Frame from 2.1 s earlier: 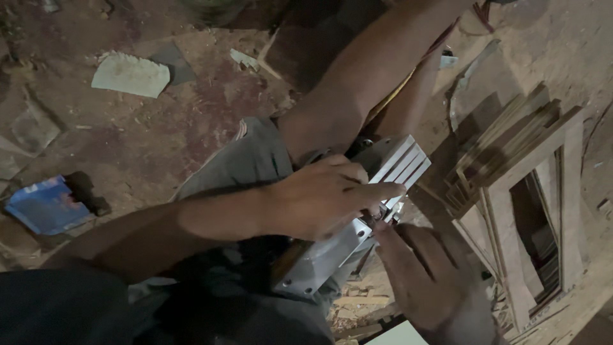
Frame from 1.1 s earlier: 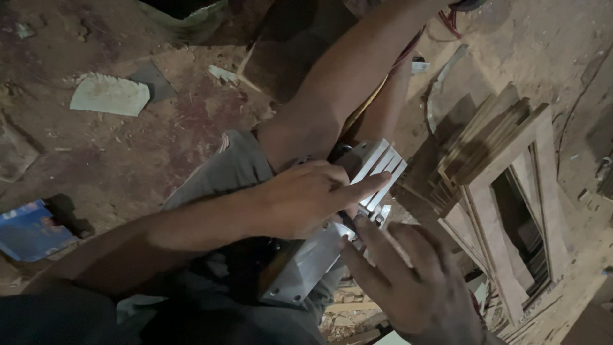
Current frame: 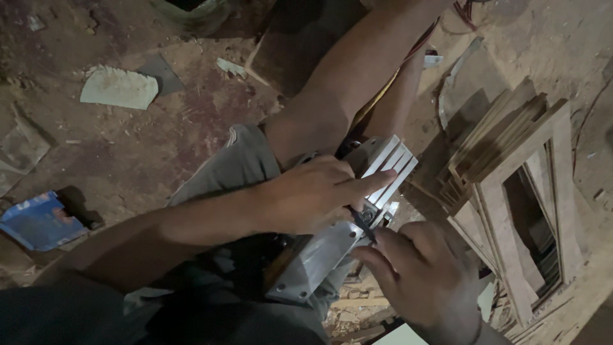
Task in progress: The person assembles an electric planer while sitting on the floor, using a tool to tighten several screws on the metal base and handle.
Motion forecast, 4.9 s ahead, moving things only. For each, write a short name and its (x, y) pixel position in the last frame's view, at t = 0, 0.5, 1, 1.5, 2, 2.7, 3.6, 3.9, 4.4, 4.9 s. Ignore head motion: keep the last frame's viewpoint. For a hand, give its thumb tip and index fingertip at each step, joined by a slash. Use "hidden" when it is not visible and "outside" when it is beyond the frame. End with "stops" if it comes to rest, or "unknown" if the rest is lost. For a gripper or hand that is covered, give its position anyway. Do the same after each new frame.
T-handle socket wrench: (364, 228) (360, 225) (358, 218) (358, 218) (361, 220) (360, 219) (359, 215) (357, 218) (361, 219) (362, 218)
left hand: (349, 221)/(393, 169) (347, 230)/(391, 175) (341, 221)/(396, 174) (332, 219)/(393, 174) (339, 214)/(396, 174) (336, 209)/(401, 175) (341, 212)/(395, 169) (335, 209)/(395, 171) (349, 218)/(389, 158) (351, 213)/(390, 163)
right hand: (364, 251)/(381, 227) (367, 249)/(376, 221) (376, 255)/(368, 225) (380, 260)/(370, 235) (386, 250)/(371, 230) (380, 252)/(367, 230) (380, 252)/(368, 225) (376, 251)/(366, 230) (375, 257)/(356, 234) (370, 231)/(380, 195)

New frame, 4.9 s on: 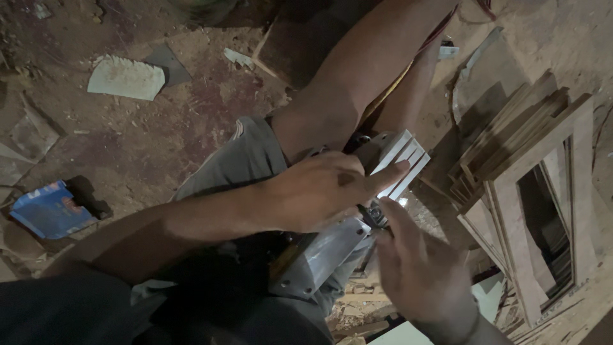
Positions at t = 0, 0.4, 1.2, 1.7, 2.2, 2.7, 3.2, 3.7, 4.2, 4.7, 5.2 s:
electric planer with silver base: (351, 214) (351, 214) (351, 213) (349, 213) (352, 213) (371, 211) (379, 214) (375, 212) (360, 211) stops
T-handle socket wrench: (370, 219) (366, 216) (366, 220) (368, 211) (370, 217) (428, 231) (409, 237) (389, 226) (394, 239) (390, 242) (385, 240)
left hand: (358, 213)/(401, 162) (344, 210)/(402, 169) (356, 220)/(403, 163) (345, 205)/(404, 159) (339, 210)/(407, 167) (361, 189)/(370, 142) (365, 196)/(374, 150) (369, 208)/(385, 164) (373, 213)/(421, 197) (364, 206)/(427, 196) (361, 216)/(424, 197)
right hand: (377, 233)/(389, 196) (390, 245)/(374, 221) (370, 242)/(389, 208) (388, 240)/(372, 213) (383, 217)/(391, 215) (434, 237)/(436, 237) (408, 248)/(420, 250) (387, 253)/(392, 245) (405, 256)/(415, 245) (407, 261)/(406, 247) (387, 260)/(394, 249)

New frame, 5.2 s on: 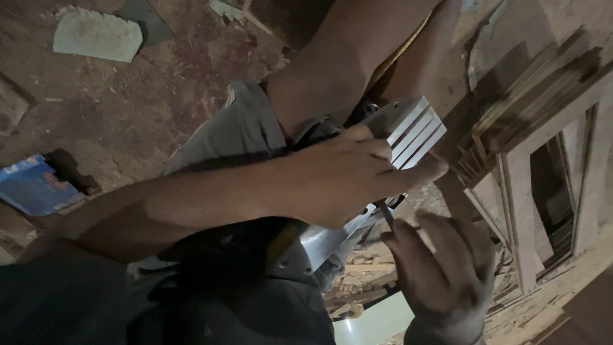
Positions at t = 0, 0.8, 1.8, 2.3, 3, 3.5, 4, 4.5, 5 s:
left hand: (362, 192)/(436, 171) (380, 182)/(440, 175) (378, 200)/(447, 169) (371, 198)/(435, 169) (388, 184)/(443, 167) (387, 185)/(444, 171) (376, 188)/(441, 161) (371, 185)/(441, 164) (378, 190)/(442, 162)
right hand: (390, 240)/(399, 229) (386, 234)/(400, 217) (389, 230)/(399, 213) (406, 247)/(398, 228) (390, 234)/(417, 213) (374, 248)/(393, 226) (403, 234)/(398, 228) (397, 234)/(414, 223) (413, 226)/(430, 202)

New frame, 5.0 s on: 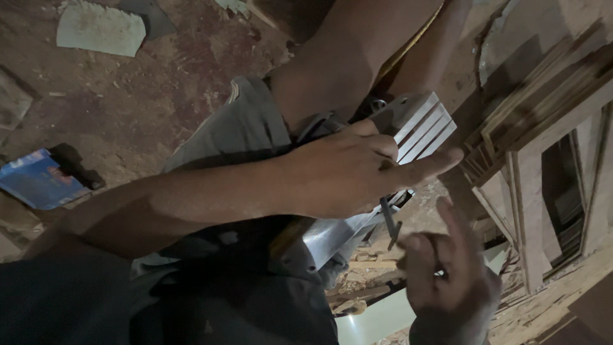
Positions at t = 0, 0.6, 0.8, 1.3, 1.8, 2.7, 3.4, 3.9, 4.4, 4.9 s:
electric planer with silver base: (363, 183) (362, 184) (362, 183) (362, 182) (362, 183) (361, 182) (361, 183) (362, 182) (373, 185) (378, 176)
T-handle socket wrench: (391, 223) (402, 215) (403, 213) (393, 216) (399, 214) (400, 210) (395, 212) (392, 203) (384, 194) (388, 192)
left hand: (386, 188)/(454, 160) (385, 182)/(455, 160) (372, 176)/(455, 160) (378, 180)/(448, 163) (390, 180)/(456, 165) (399, 176)/(459, 158) (391, 173)/(458, 161) (381, 173)/(454, 150) (375, 193)/(427, 113) (372, 169)/(401, 105)
right hand: (423, 225)/(440, 200) (402, 230)/(428, 208) (413, 234)/(419, 229) (407, 230)/(406, 225) (412, 247)/(400, 230) (390, 231)/(407, 210) (413, 244)/(421, 226) (394, 225)/(391, 216) (404, 220)/(399, 213) (398, 224)/(394, 191)

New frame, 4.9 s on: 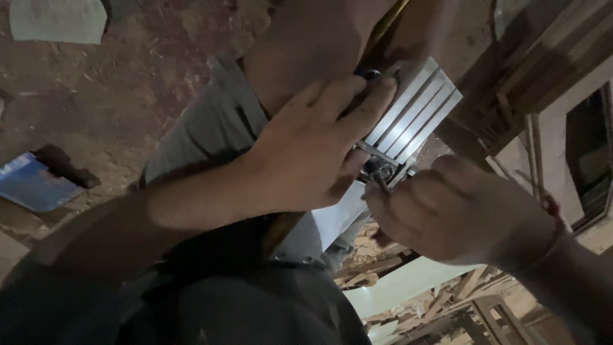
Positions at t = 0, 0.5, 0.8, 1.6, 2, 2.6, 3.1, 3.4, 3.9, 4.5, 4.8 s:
electric planer with silver base: (366, 167) (362, 157) (364, 166) (352, 173) (351, 171) (346, 171) (345, 169) (354, 171) (351, 169) (354, 164) (365, 159)
T-handle socket wrench: (380, 182) (382, 176) (380, 179) (383, 198) (366, 188) (352, 179) (379, 181) (389, 183) (372, 189) (405, 186) (418, 185)
left hand: (361, 157)/(387, 81) (359, 145)/(344, 63) (368, 159)/(352, 91) (361, 166)/(344, 97) (346, 147)/(336, 111) (352, 145)/(342, 100) (347, 146)/(338, 93) (344, 160)/(331, 103) (351, 162)/(329, 119) (357, 155)/(335, 107) (355, 160)/(332, 115)
right hand: (392, 216)/(386, 181) (367, 228)/(381, 185) (360, 231)/(378, 185) (423, 209)/(403, 202) (387, 201)/(379, 195) (339, 214)/(368, 172) (412, 183)/(394, 173) (415, 198)/(410, 192) (340, 234)/(364, 202) (397, 202)/(406, 176) (455, 211)/(440, 206)

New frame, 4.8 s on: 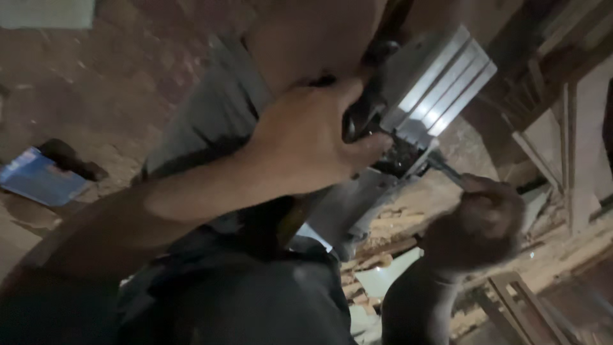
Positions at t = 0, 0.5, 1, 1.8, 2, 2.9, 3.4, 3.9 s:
electric planer with silver base: (391, 146) (388, 154) (380, 152) (370, 166) (371, 166) (374, 131) (368, 153) (366, 165)
T-handle socket wrench: (448, 172) (420, 182) (413, 176) (422, 185) (425, 197) (419, 162) (432, 187) (438, 192)
left hand: (380, 147)/(351, 97) (383, 152)/(353, 84) (381, 152)/(363, 74) (398, 191)/(391, 188) (397, 188)/(405, 180) (390, 159)/(391, 153) (395, 177)/(428, 159) (400, 177)/(427, 159)
right hand: (491, 200)/(473, 194) (403, 214)/(421, 206) (437, 207)/(434, 192) (429, 208)/(419, 205) (421, 210)/(430, 203) (417, 135)/(417, 113) (436, 206)/(452, 182) (449, 225)/(447, 206)

